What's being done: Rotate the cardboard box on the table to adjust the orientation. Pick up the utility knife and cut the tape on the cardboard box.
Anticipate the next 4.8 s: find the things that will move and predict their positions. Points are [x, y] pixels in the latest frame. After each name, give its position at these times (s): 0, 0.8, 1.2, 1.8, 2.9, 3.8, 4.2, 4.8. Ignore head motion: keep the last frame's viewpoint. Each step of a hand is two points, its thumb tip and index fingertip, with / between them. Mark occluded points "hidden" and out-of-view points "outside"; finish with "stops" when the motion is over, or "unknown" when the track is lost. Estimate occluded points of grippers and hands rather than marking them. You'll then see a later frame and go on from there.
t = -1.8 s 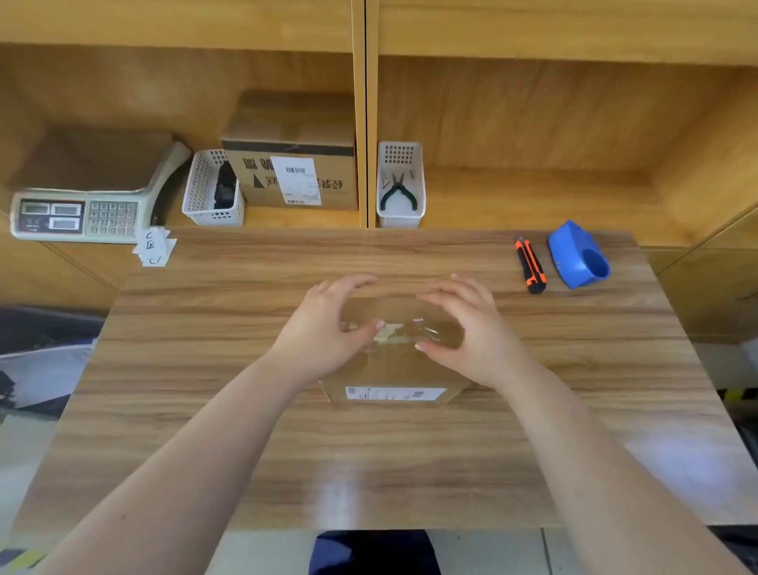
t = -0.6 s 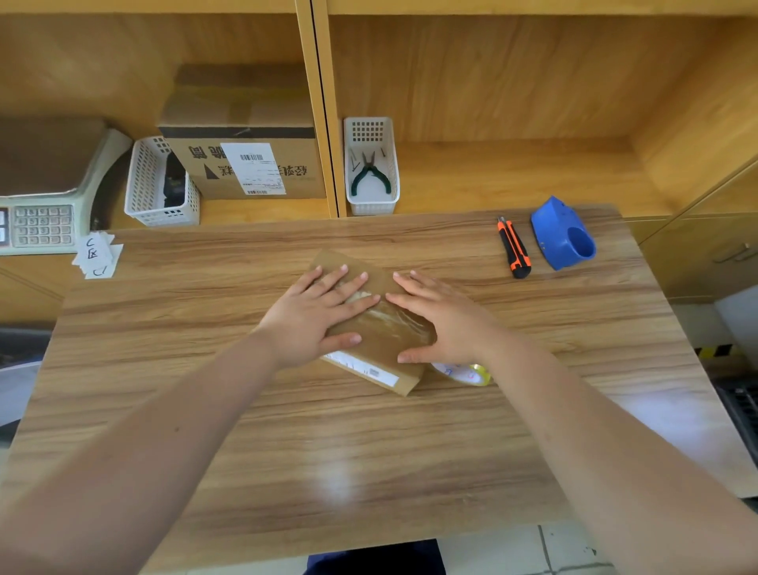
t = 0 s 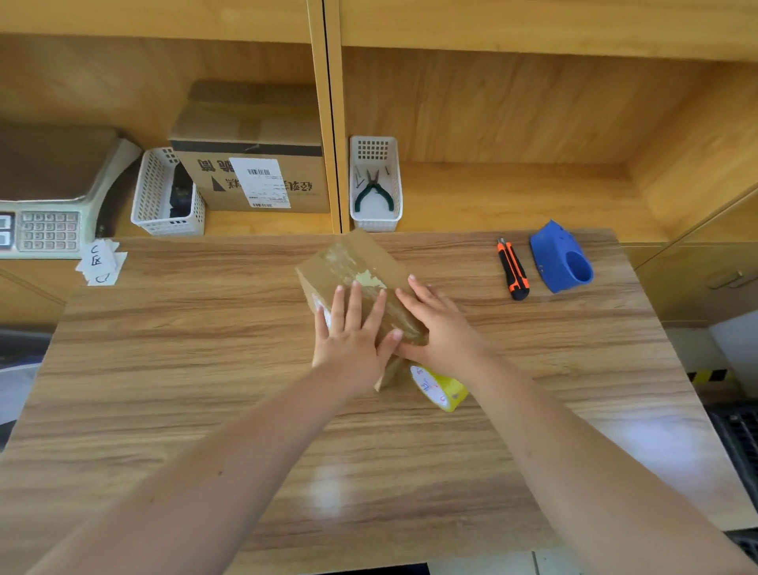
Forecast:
small taped cardboard box: [361, 302] [376, 277] stops
yellow tape roll: [438, 387] [438, 387] [438, 387] [399, 363] [424, 344] [421, 339] [431, 337] [426, 355]
orange and black utility knife: [513, 269] [513, 269] [513, 269] [513, 269] [513, 269] [510, 261] [509, 271] [484, 290]
left hand: [394, 328]/[379, 287] [395, 321]/[389, 280] [391, 316]/[382, 265] [392, 364]/[380, 369] [394, 362]/[391, 361] [388, 366]/[393, 361] [396, 361]/[393, 362] [391, 360]/[396, 364]
right hand: [386, 344]/[396, 288] [405, 308]/[396, 275] [401, 303]/[399, 272] [414, 290]/[410, 266] [508, 293]/[512, 271] [517, 287]/[525, 271] [505, 295]/[523, 281] [482, 311]/[476, 288]

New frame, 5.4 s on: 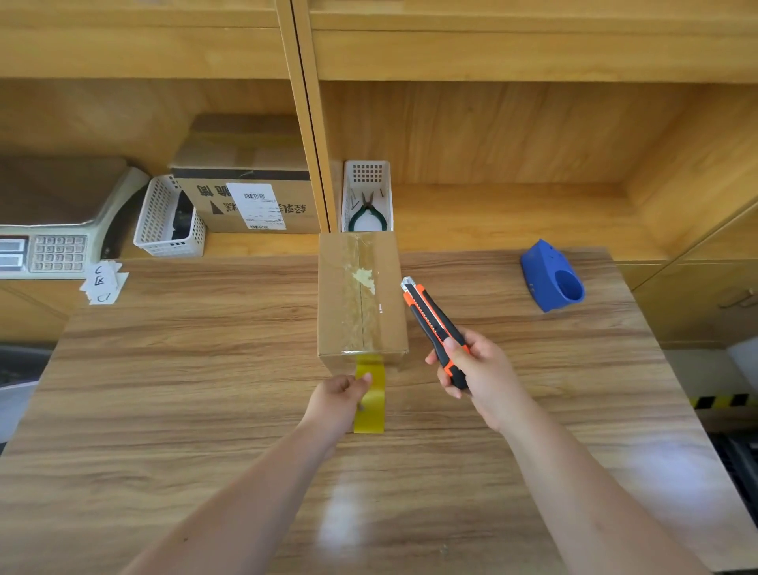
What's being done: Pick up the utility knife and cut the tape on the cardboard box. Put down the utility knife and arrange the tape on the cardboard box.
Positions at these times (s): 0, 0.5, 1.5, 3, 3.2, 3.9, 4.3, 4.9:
yellow tape roll: [370, 397] [370, 396] [365, 399] [368, 428] [366, 428] [360, 430] [336, 438] [319, 441]
orange and black utility knife: [437, 333] [435, 332] [379, 318] [402, 377] [398, 378] [406, 389] [416, 401] [405, 450]
left hand: [368, 371]/[367, 399] [368, 373]/[368, 396] [368, 380]/[369, 384] [370, 400]/[367, 408] [368, 400]/[365, 408] [364, 412]/[361, 414] [348, 429]/[332, 441] [320, 471]/[333, 450]
right hand: [445, 341]/[434, 332] [444, 338]/[436, 339] [379, 325]/[380, 324] [415, 380]/[421, 375] [411, 380]/[416, 375] [417, 393]/[425, 386] [426, 409]/[431, 409] [419, 461]/[415, 452]

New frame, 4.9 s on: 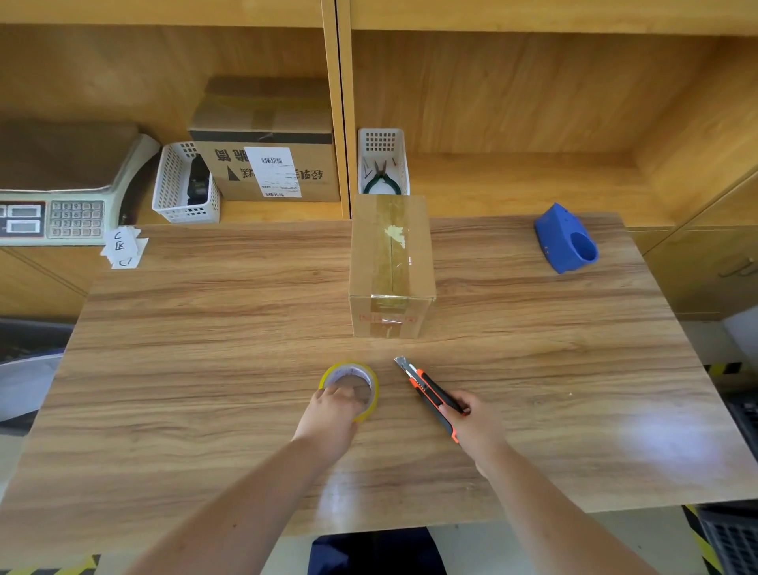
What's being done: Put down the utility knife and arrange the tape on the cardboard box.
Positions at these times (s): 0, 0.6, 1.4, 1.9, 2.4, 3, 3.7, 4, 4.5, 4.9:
orange and black utility knife: [432, 397] [430, 404] [438, 416] stops
left hand: [352, 417]/[362, 400] [362, 424]/[363, 405] [368, 336]/[359, 271] [393, 305]/[393, 266] [380, 314]/[388, 276] [378, 325]/[382, 285] [371, 323]/[382, 283] [367, 312]/[387, 274] [357, 356]/[349, 323] [353, 395]/[368, 350]
right hand: [445, 408]/[440, 400] [443, 414]/[444, 411] [424, 345]/[440, 285] [393, 312]/[404, 276] [406, 313]/[406, 282] [402, 320]/[410, 292] [413, 317]/[408, 289] [418, 314]/[407, 283] [411, 370]/[401, 324] [374, 423]/[386, 372]

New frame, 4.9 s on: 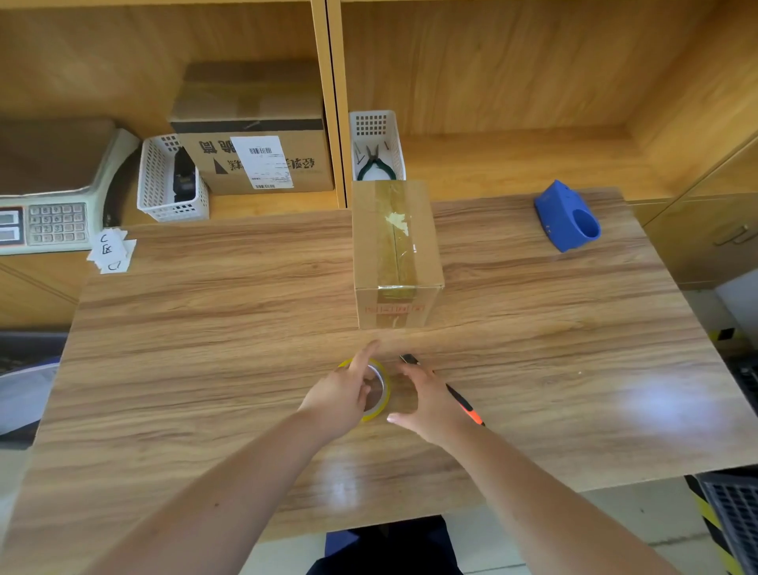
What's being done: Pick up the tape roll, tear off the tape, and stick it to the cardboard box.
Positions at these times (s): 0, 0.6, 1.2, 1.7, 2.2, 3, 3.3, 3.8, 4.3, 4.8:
yellow tape roll: [365, 391] [377, 379] [381, 379] [395, 365] [414, 347] [425, 350] [419, 333] [434, 348] [425, 343] [419, 352]
left hand: [365, 389]/[376, 343] [379, 388]/[376, 345] [371, 390]/[367, 341] [417, 402]/[402, 334] [443, 351]/[411, 306] [453, 328]/[421, 300] [441, 326]/[423, 292] [455, 308]/[429, 303] [453, 299]/[436, 284] [414, 253]/[427, 279]
right hand: [387, 416]/[396, 364] [387, 402]/[384, 374] [399, 373]/[393, 368] [403, 347]/[400, 352] [416, 302]/[411, 311] [428, 270]/[424, 279] [423, 258]/[418, 260] [442, 242]/[432, 249] [433, 238]/[422, 238] [440, 236]/[437, 192]

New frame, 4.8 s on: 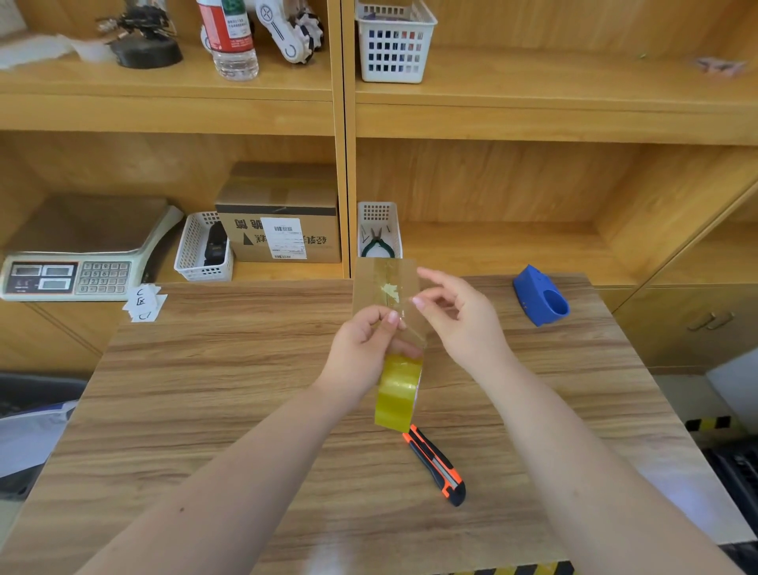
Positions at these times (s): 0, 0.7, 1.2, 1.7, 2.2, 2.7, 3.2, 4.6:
yellow tape roll: [398, 392] [399, 384] [397, 386] [399, 365] [396, 358] [391, 367] [390, 362] [397, 329]
left hand: [396, 312]/[405, 332] [389, 310]/[399, 328] [385, 317]/[396, 334] [381, 318]/[396, 332] [382, 316]/[389, 330] [396, 332]/[366, 310] [385, 326]/[383, 331] [401, 318]/[382, 277]
right hand: [416, 300]/[414, 269] [412, 326]/[407, 313] [405, 330]/[403, 314] [407, 324]/[401, 313] [400, 323]/[398, 322] [394, 327]/[388, 323] [396, 326]/[395, 323] [418, 280]/[416, 282]

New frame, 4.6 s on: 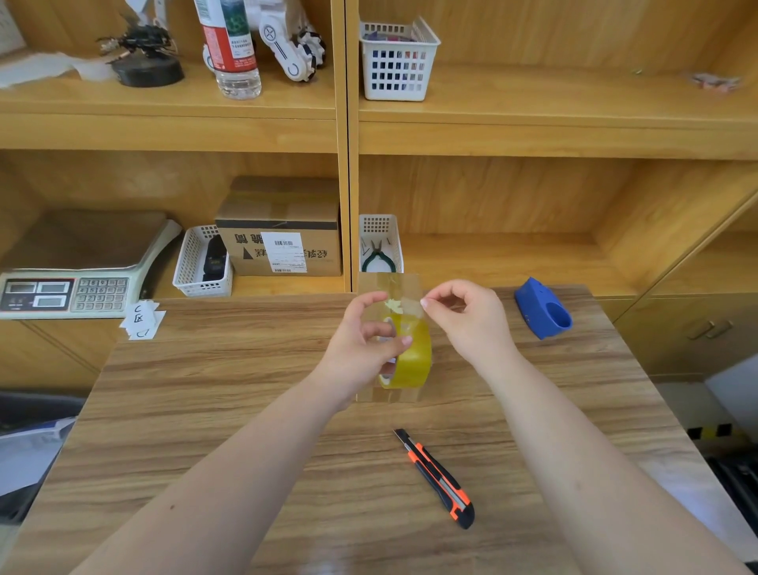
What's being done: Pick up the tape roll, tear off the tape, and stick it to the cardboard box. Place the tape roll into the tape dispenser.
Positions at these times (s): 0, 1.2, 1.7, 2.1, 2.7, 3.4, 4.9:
yellow tape roll: [405, 351] [388, 322] [395, 308] [407, 306] [466, 298] [541, 282] [595, 297]
left hand: [409, 341]/[389, 297] [374, 335]/[378, 290] [381, 335]/[389, 279] [401, 348]/[391, 265] [463, 332]/[455, 252] [541, 311]/[534, 241] [585, 311]/[592, 272]
right hand: [426, 301]/[424, 303] [402, 303]/[403, 289] [383, 341]/[412, 282] [399, 345]/[427, 282] [472, 332]/[490, 274] [542, 313]/[555, 266] [591, 310]/[611, 290]

